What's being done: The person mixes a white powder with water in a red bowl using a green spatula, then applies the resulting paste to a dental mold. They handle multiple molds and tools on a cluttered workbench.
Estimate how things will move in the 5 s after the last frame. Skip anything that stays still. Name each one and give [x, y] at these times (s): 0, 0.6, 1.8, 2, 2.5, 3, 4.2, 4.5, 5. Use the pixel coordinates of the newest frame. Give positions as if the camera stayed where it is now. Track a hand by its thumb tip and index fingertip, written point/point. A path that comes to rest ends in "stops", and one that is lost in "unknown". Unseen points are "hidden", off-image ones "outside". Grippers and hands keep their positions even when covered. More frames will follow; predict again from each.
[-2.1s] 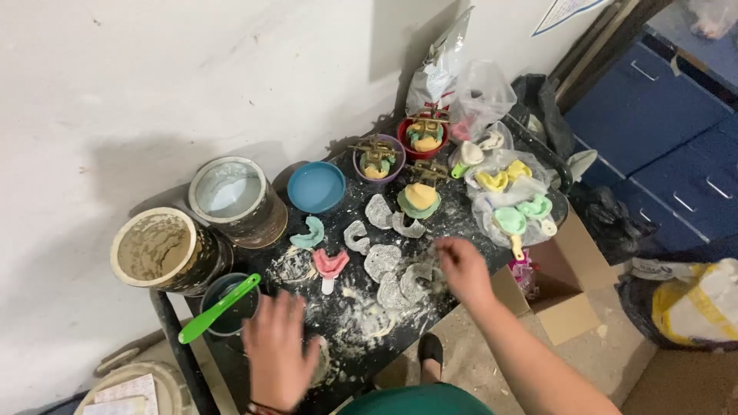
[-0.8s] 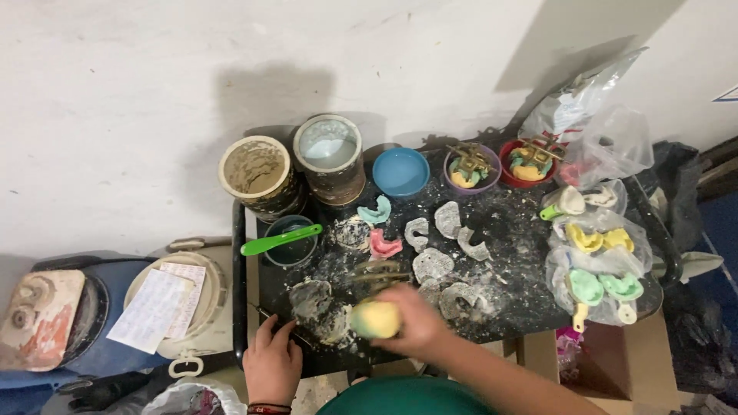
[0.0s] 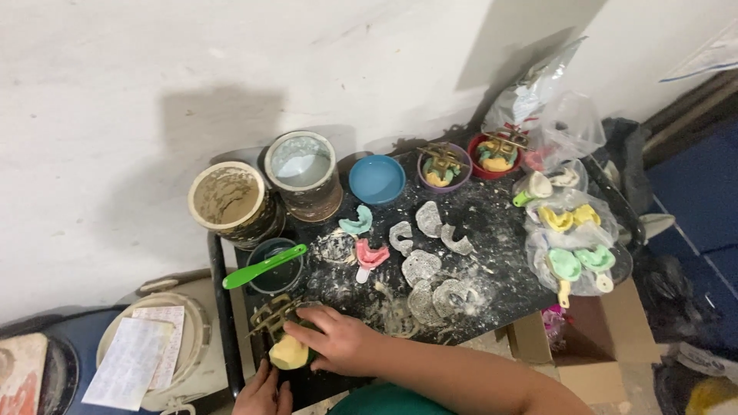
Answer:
pink dental impression: [370, 255] [370, 255] [370, 255] [370, 255] [370, 255] [378, 250] [352, 257] stops
U-shaped metal impression tray: [401, 237] [401, 237] [401, 237] [401, 237] [398, 289] hidden [369, 306] stops
perforated metal impression tray: [428, 219] [428, 219] [372, 289] [358, 301] stops
perforated metal impression tray: [421, 267] [421, 267] [333, 292] [321, 301] stops
perforated metal impression tray: [423, 303] [423, 303] [371, 332] [372, 333] [331, 329] hidden [330, 345] stops
left hand: [289, 383]/[278, 364] [427, 319]/[421, 299] [364, 342]/[358, 306] [372, 359]/[354, 311] [383, 358]/[375, 322] [392, 266]/[370, 232] [396, 375]/[390, 358] [424, 394]/[416, 374] [420, 402]/[418, 393]
right hand: [315, 369]/[289, 324] [443, 255]/[433, 229] [378, 315]/[375, 303] [382, 276]/[376, 282] [414, 298]/[415, 305] [405, 308]/[379, 303] [441, 219]/[469, 189] [405, 253]/[412, 209] [472, 352]/[424, 308]

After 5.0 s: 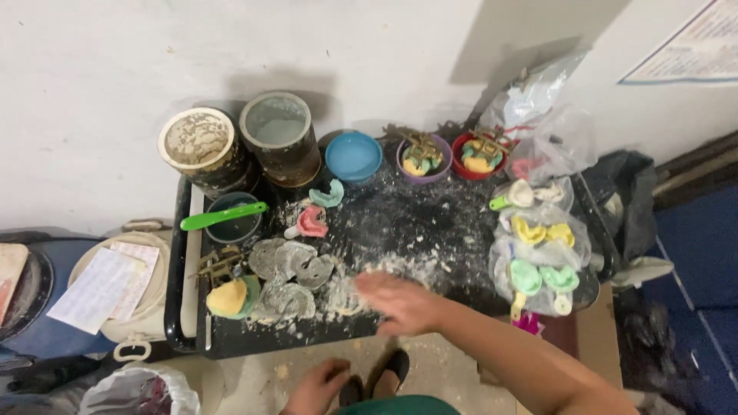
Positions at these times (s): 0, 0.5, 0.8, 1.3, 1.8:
left hand: [347, 373]/[349, 365] [356, 323]/[382, 322] [351, 331]/[384, 334] [324, 337]/[358, 336] [307, 342]/[326, 337]
right hand: [390, 324]/[360, 277] [348, 313]/[368, 263] [364, 279]/[379, 238] [380, 322]/[378, 278] [306, 414]/[297, 364]

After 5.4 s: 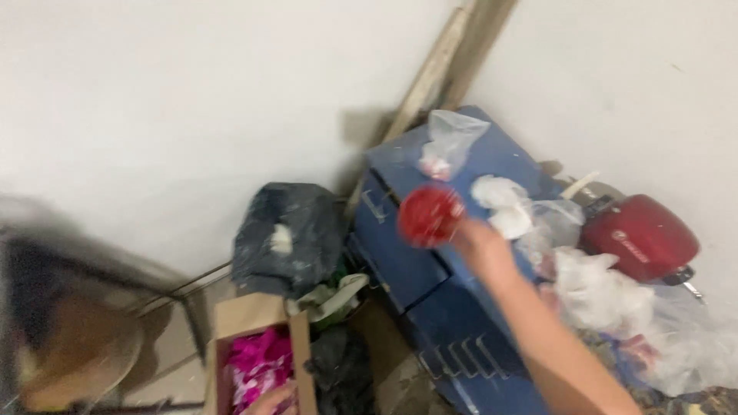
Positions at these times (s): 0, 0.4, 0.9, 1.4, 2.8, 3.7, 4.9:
red mixing bowl: [430, 216] outside outside outside outside outside outside
left hand: [291, 384]/[304, 383] outside outside outside outside outside outside/[212, 412]
right hand: [452, 239]/[450, 225] outside outside outside outside outside outside

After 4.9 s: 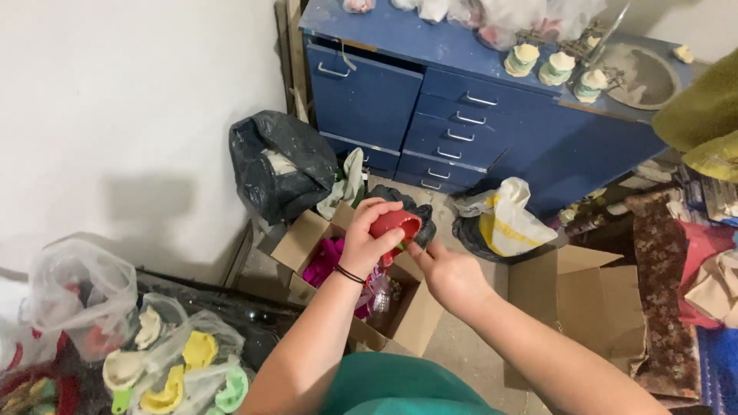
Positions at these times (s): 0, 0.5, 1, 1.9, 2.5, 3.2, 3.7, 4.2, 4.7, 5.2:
red mixing bowl: [394, 227] [409, 203] [399, 195] [398, 200] [410, 189] [398, 181] [403, 232] [309, 385] outside outside
green spatula: [402, 246] [409, 235] [415, 226] [412, 235] [415, 230] [425, 236] [470, 221] [360, 329] outside outside
left hand: [406, 235]/[399, 206] [423, 223]/[425, 186] [407, 201]/[402, 165] [410, 203]/[396, 173] [429, 203]/[411, 161] [411, 193]/[391, 153] [401, 241]/[397, 207] [281, 408]/[288, 380] outside outside
right hand: [429, 260]/[416, 246] [438, 232]/[426, 223] [430, 240]/[424, 227] [409, 248]/[422, 252] [422, 243]/[431, 240] [438, 252]/[449, 249] [457, 225]/[451, 207] [361, 346]/[360, 322] outside outside

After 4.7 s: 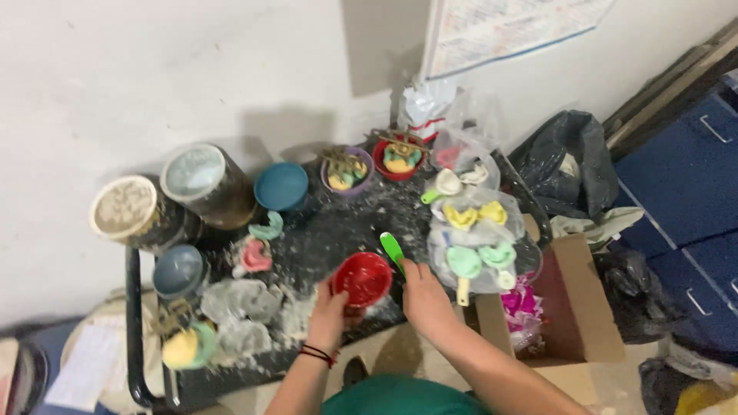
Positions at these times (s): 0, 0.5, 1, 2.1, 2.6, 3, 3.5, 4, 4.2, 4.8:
green spatula: [397, 255] [407, 271] stops
white and red powder pouch: [427, 112] [427, 112] [421, 121] [436, 112] [436, 152] [437, 207] [439, 303] [410, 296] [407, 292] [442, 273]
small pale-handled knife: hidden hidden hidden [259, 327] [218, 253] [212, 236] [202, 257] stops
left hand: [344, 293]/[339, 277] [330, 263]/[312, 238] [420, 81]/[399, 67] [274, 326]/[269, 336] [218, 277]/[225, 265] [244, 266]/[238, 259] [365, 316]/[357, 287] [345, 299]/[332, 291] [341, 284]/[333, 286] [374, 289]/[364, 251]
right hand: [408, 285]/[400, 260] [425, 280]/[424, 266] [556, 317]/[571, 293] [434, 74]/[444, 78] unknown

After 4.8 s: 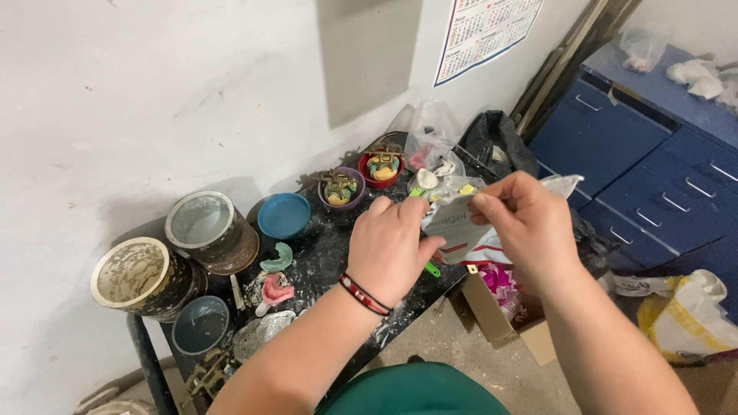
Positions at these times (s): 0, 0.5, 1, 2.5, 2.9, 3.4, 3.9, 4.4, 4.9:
white and red powder pouch: [467, 228] [483, 221] [475, 220] [415, 250] [417, 245] stops
left hand: [436, 241]/[422, 212] [465, 241]/[445, 204] [454, 216]/[450, 175] [369, 265]/[356, 268] [370, 259]/[356, 262] stops
right hand: [477, 196]/[481, 200] [496, 175]/[497, 178] [475, 181]/[481, 183] [453, 265]/[463, 240] [458, 260]/[466, 237] [453, 258]/[460, 242] stops

